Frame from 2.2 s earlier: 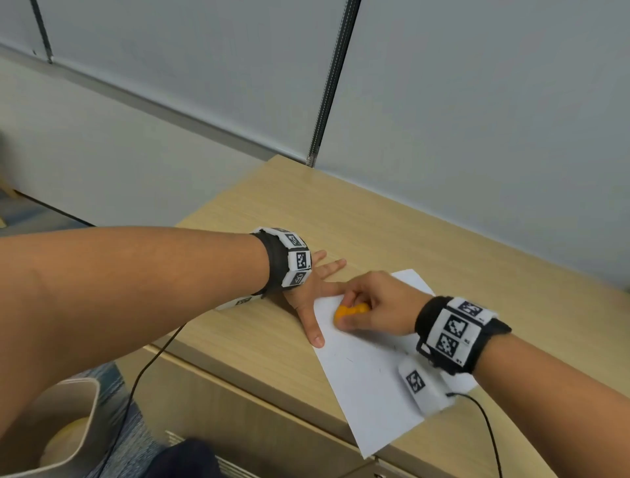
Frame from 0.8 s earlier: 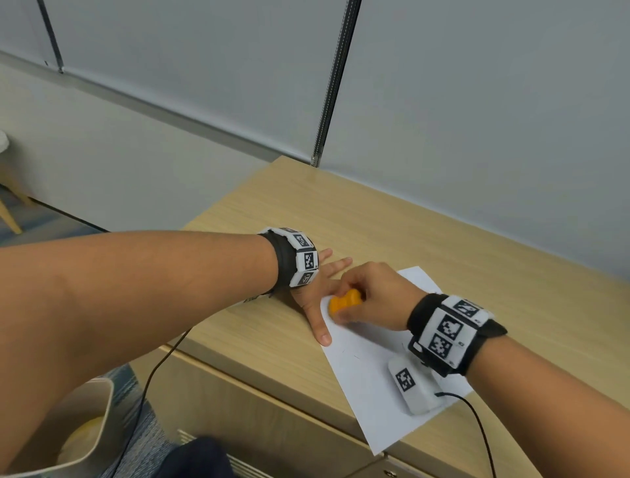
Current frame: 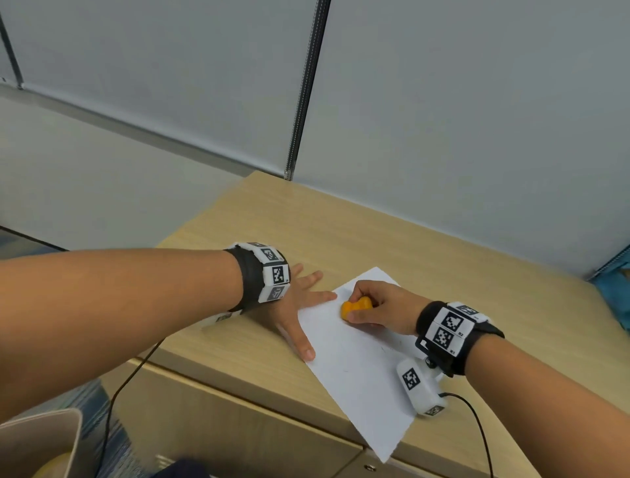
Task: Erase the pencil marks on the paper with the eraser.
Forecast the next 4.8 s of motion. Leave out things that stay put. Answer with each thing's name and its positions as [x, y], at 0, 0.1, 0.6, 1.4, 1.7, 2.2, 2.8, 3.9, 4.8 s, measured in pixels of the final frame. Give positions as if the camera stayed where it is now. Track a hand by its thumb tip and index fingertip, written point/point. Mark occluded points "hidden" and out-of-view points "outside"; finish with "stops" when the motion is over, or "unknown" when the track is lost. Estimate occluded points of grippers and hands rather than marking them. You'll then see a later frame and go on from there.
orange eraser: [355, 307] [355, 315] [336, 319] [334, 299] [327, 329] [339, 296] [338, 331] [335, 307] [339, 339]
left hand: [307, 354]/[334, 290] [306, 352]/[329, 298] [305, 354]/[338, 282] [306, 356]/[348, 291] [305, 356]/[345, 295] [305, 353]/[344, 285] [301, 355]/[341, 287] [300, 355]/[341, 290] [300, 353]/[341, 284]
right hand: [344, 316]/[351, 307] [347, 330]/[348, 315] [327, 331]/[331, 320] [322, 311]/[334, 308] [315, 341]/[328, 334] [325, 306]/[338, 303] [328, 345]/[341, 337] [323, 315]/[335, 312] [331, 352]/[341, 344]

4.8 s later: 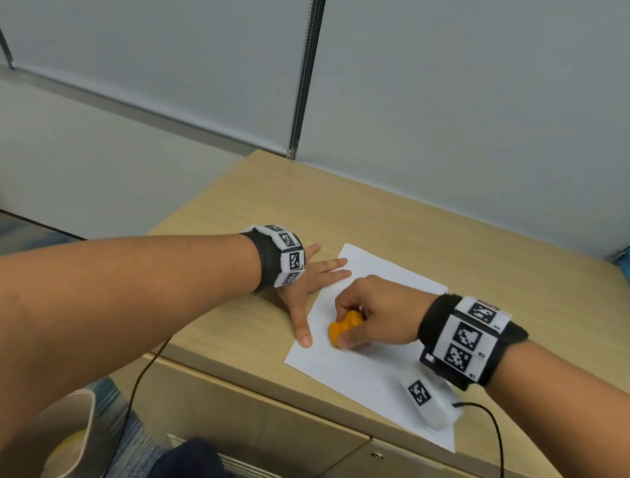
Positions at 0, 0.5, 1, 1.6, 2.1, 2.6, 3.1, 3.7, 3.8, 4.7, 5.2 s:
orange eraser: [345, 327] [344, 323] [373, 302] [367, 291] [351, 279] [346, 287] [346, 285] [338, 307] [351, 284] [345, 286] [342, 295]
white sheet of paper: [380, 342] [380, 342] [386, 336] [385, 334] [384, 331] [384, 331] [384, 331] [384, 331] [384, 331] [368, 339] [369, 335]
left hand: [303, 341]/[347, 269] [303, 343]/[346, 270] [318, 354]/[344, 271] [325, 335]/[354, 270] [322, 335]/[353, 265] [322, 336]/[354, 263] [326, 336]/[358, 267] [325, 337]/[353, 270] [328, 335]/[356, 264] [322, 332]/[317, 295] [306, 326]/[339, 258]
right hand: [336, 341]/[347, 332] [332, 331]/[349, 328] [361, 307]/[376, 308] [353, 295]/[369, 295] [340, 283]/[354, 284] [337, 294]/[354, 295] [336, 291]/[358, 292] [327, 313]/[348, 311] [342, 288]/[363, 291] [336, 288]/[353, 291] [332, 298]/[334, 290]

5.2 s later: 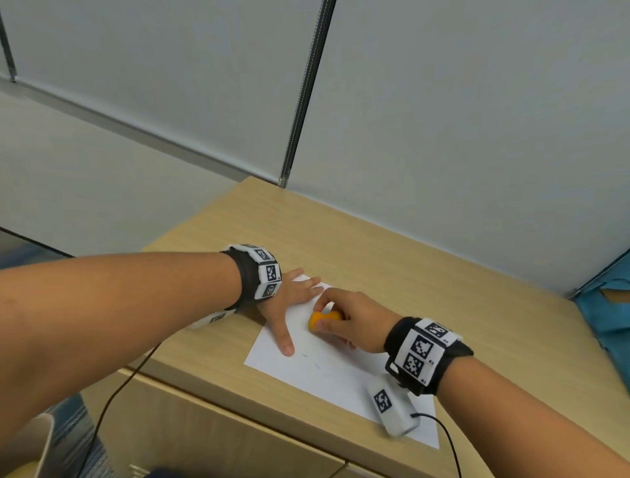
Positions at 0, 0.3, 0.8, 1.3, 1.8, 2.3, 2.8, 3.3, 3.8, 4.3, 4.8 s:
orange eraser: [325, 319] [313, 326] [313, 302] [317, 290] [310, 327] [317, 301] [312, 300] [317, 298] [356, 331] [359, 329] [309, 319]
left hand: [289, 348]/[324, 283] [285, 352]/[323, 285] [287, 346]/[320, 279] [287, 346]/[320, 279] [288, 349]/[321, 277] [288, 350]/[321, 278] [293, 350]/[320, 280] [292, 351]/[321, 277] [290, 352]/[317, 277] [307, 369]/[295, 300] [278, 359]/[317, 297]
right hand: [315, 322]/[317, 314] [304, 337]/[311, 324] [302, 311]/[315, 306] [304, 301]/[318, 297] [299, 337]/[312, 329] [305, 311]/[318, 305] [301, 310]/[311, 303] [304, 306]/[317, 302] [344, 334]/[355, 331] [351, 331]/[360, 328] [301, 326]/[308, 315]

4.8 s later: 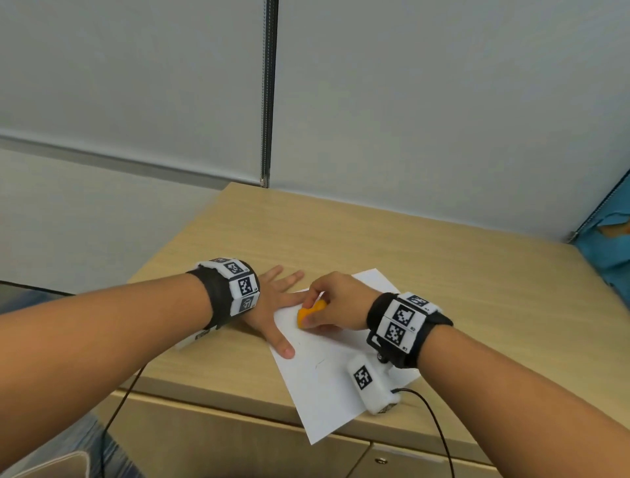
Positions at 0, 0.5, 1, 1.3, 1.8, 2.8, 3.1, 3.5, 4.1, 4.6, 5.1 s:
orange eraser: [311, 312] [312, 307] [345, 286] [340, 301] [320, 316] [311, 330] [327, 296] [325, 299] [327, 295] [309, 323] [323, 299]
white sheet of paper: [346, 347] [346, 345] [340, 349] [325, 345] [333, 344] stops
left hand: [287, 356]/[315, 289] [288, 355]/[313, 288] [279, 353]/[312, 287] [290, 348]/[324, 283] [296, 356]/[324, 287] [293, 358]/[321, 287] [292, 358]/[327, 284] [292, 358]/[323, 285] [293, 359]/[325, 286] [292, 357]/[320, 288] [293, 359]/[327, 285]
right hand: [304, 320]/[310, 308] [302, 320]/[312, 309] [336, 291]/[344, 289] [333, 302]/[337, 300] [310, 331]/[315, 316] [298, 338]/[309, 329] [317, 305]/[331, 301] [314, 307]/[329, 304] [315, 302]/[331, 299] [301, 332]/[316, 328] [309, 310]/[323, 304]

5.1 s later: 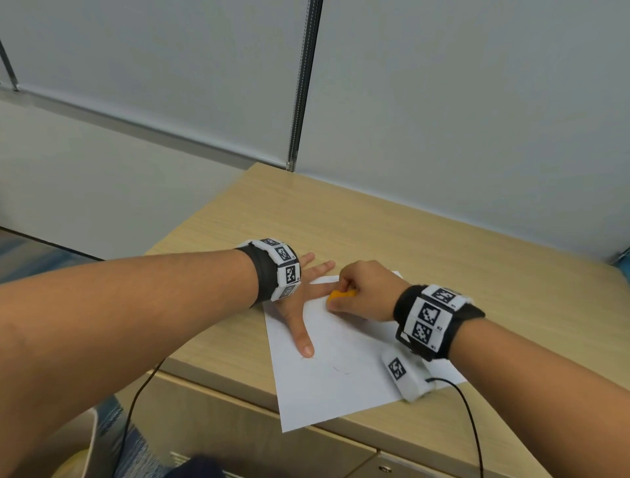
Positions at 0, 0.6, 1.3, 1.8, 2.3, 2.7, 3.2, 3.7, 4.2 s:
orange eraser: [342, 295] [356, 292] [336, 281] [329, 308] [328, 293] [330, 305] [332, 314] [362, 307] [341, 287]
white sheet of paper: [349, 343] [356, 338] [351, 337] [351, 337] [351, 337] [351, 337] [351, 337] [348, 325] [357, 334]
left hand: [305, 352]/[348, 280] [311, 317]/[332, 276] [298, 335]/[332, 270] [297, 334]/[330, 272] [298, 335]/[332, 277] [297, 333]/[331, 273] [299, 333]/[331, 272] [298, 318]/[339, 270] [308, 330]/[337, 274]
right hand: [326, 304]/[341, 300] [347, 288]/[361, 292] [325, 287]/[336, 282] [320, 318]/[327, 307] [317, 305]/[322, 293] [322, 317]/[325, 306] [325, 325]/[325, 316] [356, 317]/[356, 310] [332, 290]/[341, 289]

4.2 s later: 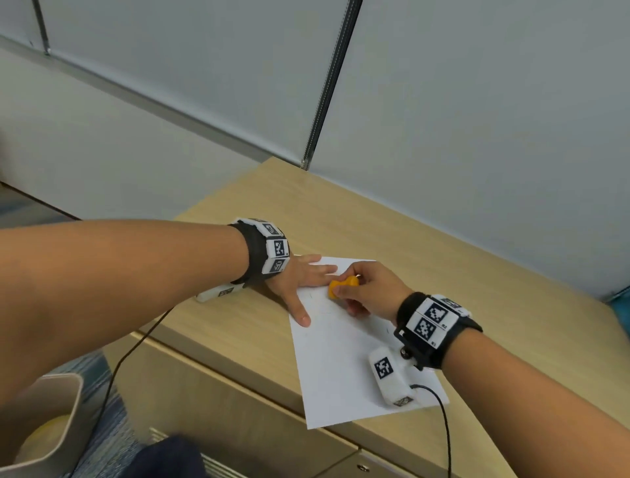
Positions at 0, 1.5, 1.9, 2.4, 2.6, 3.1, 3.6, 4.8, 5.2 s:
orange eraser: [343, 286] [333, 322] [343, 314] [332, 299] [331, 295] [332, 318] [330, 299] [333, 329] [329, 318]
left hand: [306, 323]/[341, 273] [305, 322]/[336, 272] [306, 314]/[350, 279] [295, 337]/[343, 281] [295, 337]/[341, 282] [294, 336]/[342, 285] [296, 336]/[341, 286] [294, 337]/[342, 283] [295, 339]/[343, 289]
right hand: [334, 288]/[343, 288] [328, 332]/[326, 324] [335, 321]/[335, 313] [324, 300]/[330, 295] [322, 300]/[330, 297] [324, 326]/[331, 321] [320, 306]/[329, 302] [327, 335]/[332, 330] [320, 327]/[325, 322]

